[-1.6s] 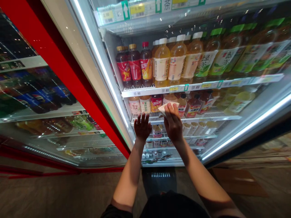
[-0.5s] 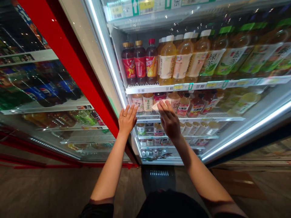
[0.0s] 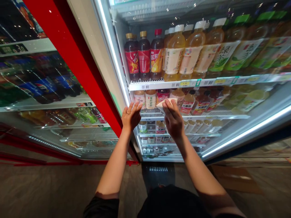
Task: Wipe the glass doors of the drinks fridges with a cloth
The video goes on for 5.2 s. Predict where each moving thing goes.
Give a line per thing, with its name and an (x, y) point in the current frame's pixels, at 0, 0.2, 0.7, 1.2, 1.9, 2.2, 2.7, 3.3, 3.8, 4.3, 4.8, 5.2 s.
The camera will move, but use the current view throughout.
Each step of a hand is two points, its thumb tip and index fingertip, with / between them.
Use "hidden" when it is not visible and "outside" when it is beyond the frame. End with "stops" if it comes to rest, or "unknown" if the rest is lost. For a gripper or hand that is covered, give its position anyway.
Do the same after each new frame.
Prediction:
white folded cloth: (165, 104) (160, 106) (154, 104) (153, 104) (153, 107) (152, 104) (147, 106) (137, 106) (133, 104) (128, 105) (128, 104) (126, 105)
left hand: (136, 113)/(140, 104) (137, 113)/(141, 104) (138, 113)/(144, 105) (139, 114)/(144, 105) (138, 116)/(144, 108) (127, 119)/(134, 112) (125, 114)/(128, 104) (122, 114)/(126, 105) (122, 115)/(124, 105) (119, 113)/(119, 103) stops
right hand: (167, 114)/(164, 103) (162, 116)/(159, 105) (156, 114)/(152, 103) (156, 113)/(151, 103) (153, 115)/(151, 104) (151, 113)/(149, 102) (150, 115)/(144, 104) (143, 115)/(134, 104) (138, 113)/(128, 101) (133, 114)/(121, 104) (134, 114)/(123, 102) (131, 115)/(120, 105)

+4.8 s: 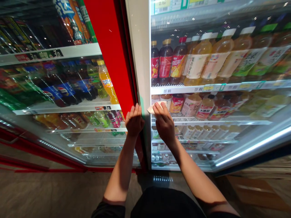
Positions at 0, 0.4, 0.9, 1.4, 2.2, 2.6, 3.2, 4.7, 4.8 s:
white folded cloth: (156, 108) (153, 109) (152, 110) (148, 111) (148, 115) (148, 117) (150, 113) (167, 116) (167, 114)
left hand: (138, 117)/(140, 106) (138, 117)/(139, 105) (138, 117)/(139, 106) (140, 117)/(140, 107) (140, 123)/(141, 113) (141, 126)/(142, 115) (141, 130)/(143, 119) (154, 129)/(160, 117) (155, 129)/(161, 117)
right hand: (159, 118)/(153, 105) (155, 119)/(149, 108) (153, 118)/(148, 108) (149, 119)/(142, 109) (149, 122)/(141, 112) (149, 123)/(141, 113) (151, 121)/(143, 111) (168, 124)/(162, 112) (168, 123)/(163, 112)

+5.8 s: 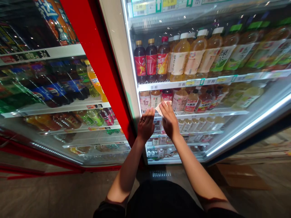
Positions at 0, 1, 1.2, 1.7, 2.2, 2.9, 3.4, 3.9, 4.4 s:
white folded cloth: (163, 108) (169, 107) (171, 105) (177, 109) (179, 108) (183, 107) (184, 108) (183, 107) (187, 104)
left hand: (150, 122)/(155, 110) (156, 122)/(161, 110) (158, 121)/(163, 108) (161, 122)/(166, 108) (165, 121)/(170, 108) (166, 119)/(170, 107) (173, 118)/(170, 107) (173, 118)/(168, 106) (173, 117)/(167, 106)
right hand: (164, 116)/(161, 105) (172, 116)/(169, 104) (173, 114)/(170, 103) (177, 117)/(177, 106) (180, 116)/(180, 105) (183, 115)/(183, 103) (185, 116)/(186, 105) (184, 115)/(186, 104) (188, 113)/(189, 102)

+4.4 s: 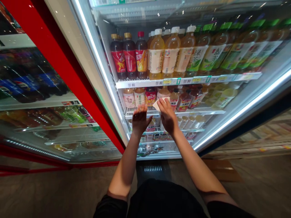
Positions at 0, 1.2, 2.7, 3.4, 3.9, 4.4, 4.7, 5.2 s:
white folded cloth: (161, 104) (172, 104) (190, 105) (196, 103) (203, 103) (206, 104) (208, 104) (212, 105)
left hand: (151, 116)/(146, 105) (163, 115)/(158, 104) (162, 114)/(155, 103) (180, 116)/(179, 104) (181, 114)/(181, 103) (184, 116)/(175, 103) (184, 116)/(173, 103) (183, 115)/(171, 103)
right hand: (163, 112)/(160, 101) (173, 112)/(170, 101) (189, 112)/(190, 100) (195, 111)/(195, 99) (201, 111)/(203, 99) (206, 111)/(207, 100) (207, 111)/(209, 100) (210, 111)/(213, 101)

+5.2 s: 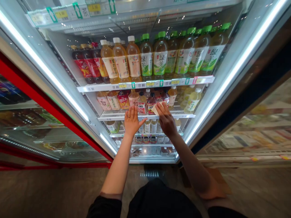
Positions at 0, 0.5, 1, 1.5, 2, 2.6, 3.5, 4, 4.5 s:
white folded cloth: (159, 109) (162, 110) (165, 107) (171, 109) (179, 106) (182, 109) (190, 108) (195, 108) (208, 104)
left hand: (146, 118)/(135, 106) (158, 124)/(149, 112) (161, 121)/(152, 108) (161, 119)/(151, 107) (163, 117)/(149, 108) (163, 118)/(148, 107) (178, 119)/(176, 108) (177, 118)/(174, 106) (177, 117)/(172, 107)
right hand: (161, 115)/(155, 105) (165, 117)/(159, 106) (167, 115)/(162, 104) (174, 116)/(168, 104) (181, 114)/(175, 103) (183, 116)/(181, 104) (191, 115)/(192, 105) (196, 115)/(192, 104) (205, 112)/(206, 100)

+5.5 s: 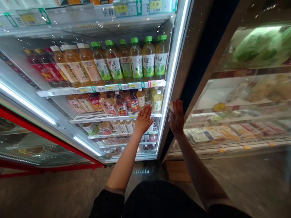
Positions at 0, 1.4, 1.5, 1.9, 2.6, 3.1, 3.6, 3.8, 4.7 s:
white folded cloth: (175, 106) (164, 110) (166, 110) (165, 111) (161, 112) (158, 112) (156, 111) (152, 112) (146, 115)
left hand: (151, 117)/(151, 107) (153, 116)/(150, 105) (153, 117)/(150, 105) (153, 117)/(149, 106) (152, 117)/(149, 106) (146, 119)/(149, 110) (135, 123)/(136, 113) stops
right hand: (173, 113)/(174, 101) (165, 117)/(161, 107) (166, 117)/(163, 106) (166, 118)/(163, 108) (163, 119)/(159, 109) (160, 118)/(155, 109) (156, 118)/(151, 108) (154, 118)/(149, 109) (147, 120)/(142, 110)

